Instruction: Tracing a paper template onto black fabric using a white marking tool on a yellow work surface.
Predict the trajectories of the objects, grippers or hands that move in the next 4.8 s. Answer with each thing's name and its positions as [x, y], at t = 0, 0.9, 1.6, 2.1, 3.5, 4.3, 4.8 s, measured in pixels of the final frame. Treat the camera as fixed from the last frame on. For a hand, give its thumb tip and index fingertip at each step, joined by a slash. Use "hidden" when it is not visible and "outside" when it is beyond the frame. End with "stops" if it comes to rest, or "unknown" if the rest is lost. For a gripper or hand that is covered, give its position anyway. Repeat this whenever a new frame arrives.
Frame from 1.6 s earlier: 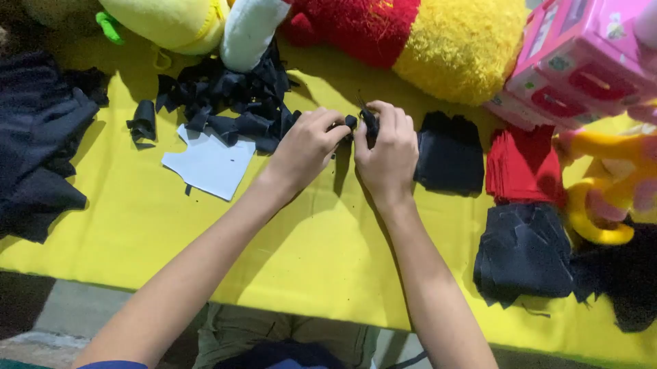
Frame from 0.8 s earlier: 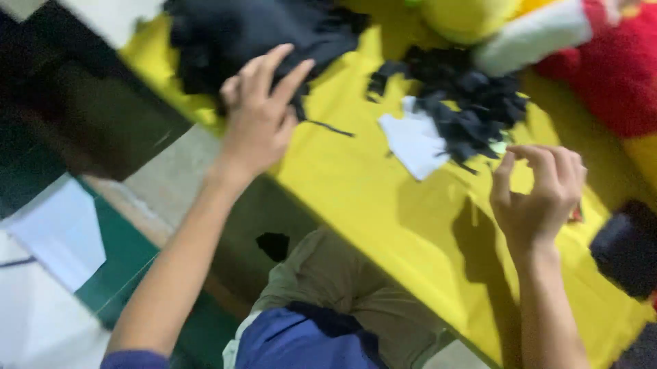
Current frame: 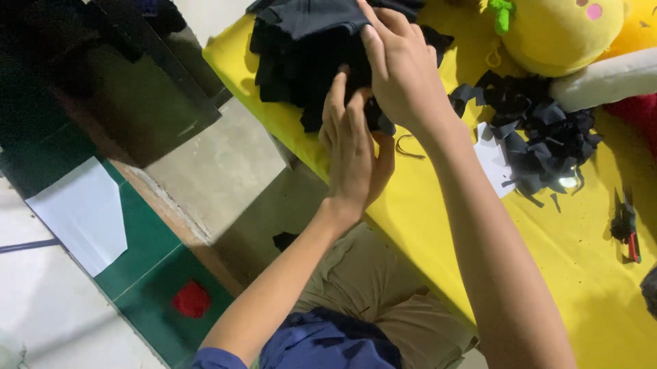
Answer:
black fabric panel: hidden [624, 300] outside [636, 341] [589, 302] [627, 341] [605, 335]
black fabric offcut: hidden [485, 234] [561, 245] hidden hidden hidden hidden
left hand: [377, 136]/[369, 92] [604, 346]/[601, 281] [577, 228]/[604, 217] [438, 63]/[458, 33] [534, 330]/[553, 329] [597, 251]/[572, 236] [557, 274]/[533, 236]
right hand: [369, 30]/outside outside/[629, 349] outside outside outside outside outside

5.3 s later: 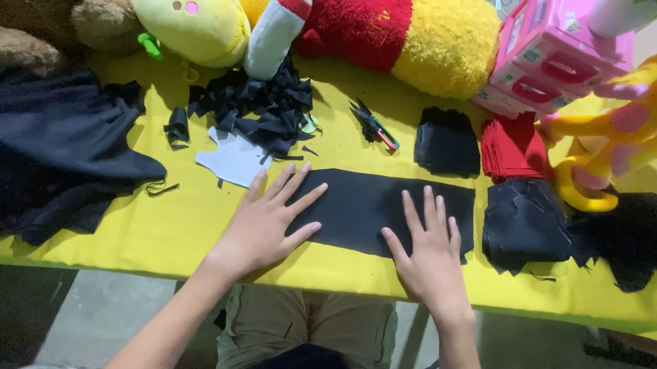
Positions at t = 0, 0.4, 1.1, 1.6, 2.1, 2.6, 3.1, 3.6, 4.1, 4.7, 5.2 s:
black fabric panel: [372, 213] [356, 213] [360, 214] [360, 214] [360, 214] [360, 214] [360, 214] [360, 214] [360, 214] [355, 211] [331, 208]
white paper template: [233, 158] [233, 158] [233, 158] [227, 165] [267, 202] [280, 204] [290, 204] [291, 206] [318, 201] [439, 210] [414, 211]
left hand: [321, 226]/[328, 183] [295, 225]/[291, 179] [279, 205]/[282, 183] [239, 195]/[233, 167] [285, 231]/[287, 217] [270, 222]/[262, 186] [272, 225]/[272, 198] [273, 225]/[274, 190] [273, 230]/[286, 195] [282, 212]/[278, 186] [250, 186]/[243, 182]
right hand: [383, 231]/[405, 192] [422, 233]/[455, 215] [426, 225]/[444, 210] [362, 216]/[367, 207] [349, 214]/[350, 208] [314, 248]/[308, 223] [318, 243]/[311, 220] [320, 240]/[311, 219] [349, 241]/[347, 215] [418, 260]/[421, 232] [390, 261]/[396, 232]

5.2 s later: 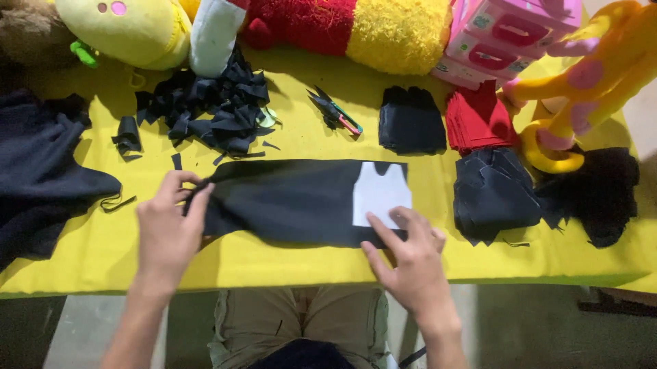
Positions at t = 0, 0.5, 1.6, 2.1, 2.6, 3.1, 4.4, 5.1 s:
black fabric panel: [303, 202] [264, 210] stops
white paper template: [382, 195] [341, 206] [341, 214] [344, 216] stops
round pale green tailor's chalk: [267, 117] [267, 117] [267, 117] [267, 117] [267, 117] [267, 117] [219, 97] [403, 221]
left hand: [211, 189]/[204, 187] [217, 200]/[215, 189] [319, 235]/[325, 209] [326, 240]/[338, 218] [330, 241]/[337, 218] [332, 243]/[336, 224] [328, 244]/[333, 217] [351, 241]/[338, 215]
right hand: [365, 248]/[368, 218] [338, 251]/[338, 232] [366, 244]/[360, 235] [364, 243]/[363, 236] [376, 235]/[370, 230] [283, 136]/[291, 120] [202, 107]/[208, 111] [402, 214]/[395, 199]

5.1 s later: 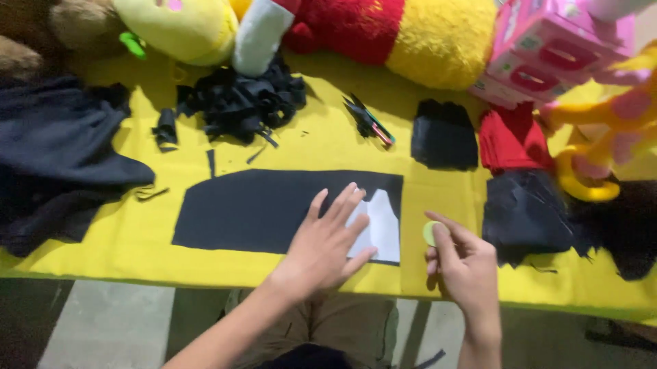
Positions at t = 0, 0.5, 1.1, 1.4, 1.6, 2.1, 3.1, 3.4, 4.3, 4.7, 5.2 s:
round pale green tailor's chalk: [431, 234] [423, 242] [404, 256] [405, 257] [404, 257] [406, 251] [401, 239] [402, 265] [406, 212] [402, 215] [398, 210]
left hand: [378, 249]/[364, 222] [376, 252]/[393, 219] [376, 256]/[392, 235] [373, 257]/[393, 236] [365, 260]/[395, 239] [355, 259]/[397, 240] [373, 256]/[391, 239] stops
right hand: [433, 227]/[425, 211] [419, 241]/[421, 230] [403, 252]/[403, 250] [403, 252]/[404, 255] [402, 252]/[404, 257] [401, 246]/[403, 247] [401, 234]/[404, 234] [400, 260]/[404, 264] [410, 218]/[408, 198] [405, 221]/[404, 202] [399, 215]/[399, 199]

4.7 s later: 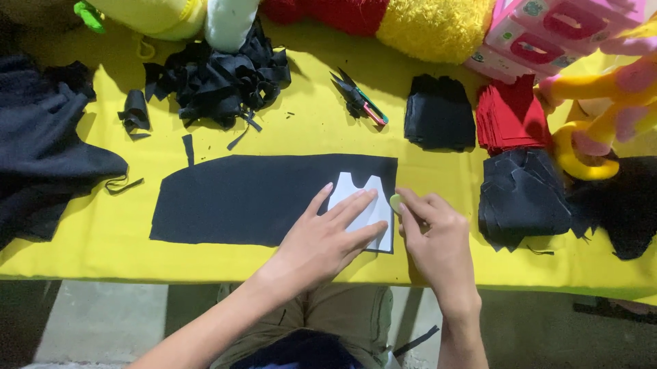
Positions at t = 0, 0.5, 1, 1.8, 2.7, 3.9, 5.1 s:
round pale green tailor's chalk: [396, 203] [392, 198] [391, 163] [361, 170] hidden [374, 167] [387, 186]
left hand: [367, 244]/[384, 229] [366, 244]/[382, 228] [365, 248]/[378, 234] [353, 249]/[380, 230] [344, 243]/[380, 231] [350, 242]/[383, 233] [377, 247]/[375, 218]
right hand: [399, 209]/[398, 189] [393, 203]/[393, 186] [394, 163]/[394, 146] [368, 176]/[357, 162] [387, 188]/[365, 186] [369, 171]/[367, 152] [380, 193]/[383, 173]

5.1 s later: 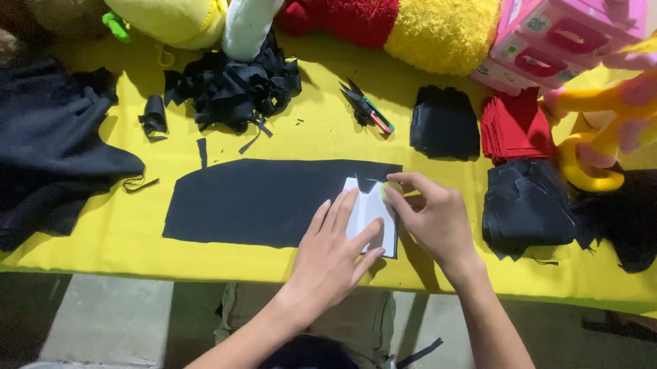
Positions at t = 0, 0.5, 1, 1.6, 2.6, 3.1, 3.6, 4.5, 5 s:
round pale green tailor's chalk: [391, 191] [398, 182] [403, 178] [398, 181] [356, 175] [339, 171] [348, 179] [345, 182] [393, 218]
left hand: [380, 250]/[379, 222] [377, 247]/[373, 212] [378, 246]/[377, 208] [379, 247]/[377, 208] [378, 244]/[376, 207] [379, 245]/[373, 220] [369, 251]/[376, 208] [359, 255]/[379, 207] [358, 221]/[369, 213]
right hand: [384, 198]/[387, 179] [397, 184]/[400, 170] [399, 182]/[405, 166] [395, 185]/[401, 170] [365, 185]/[359, 168] [345, 176]/[340, 168] [355, 182]/[345, 172] [356, 189]/[344, 182] [394, 233]/[395, 219]

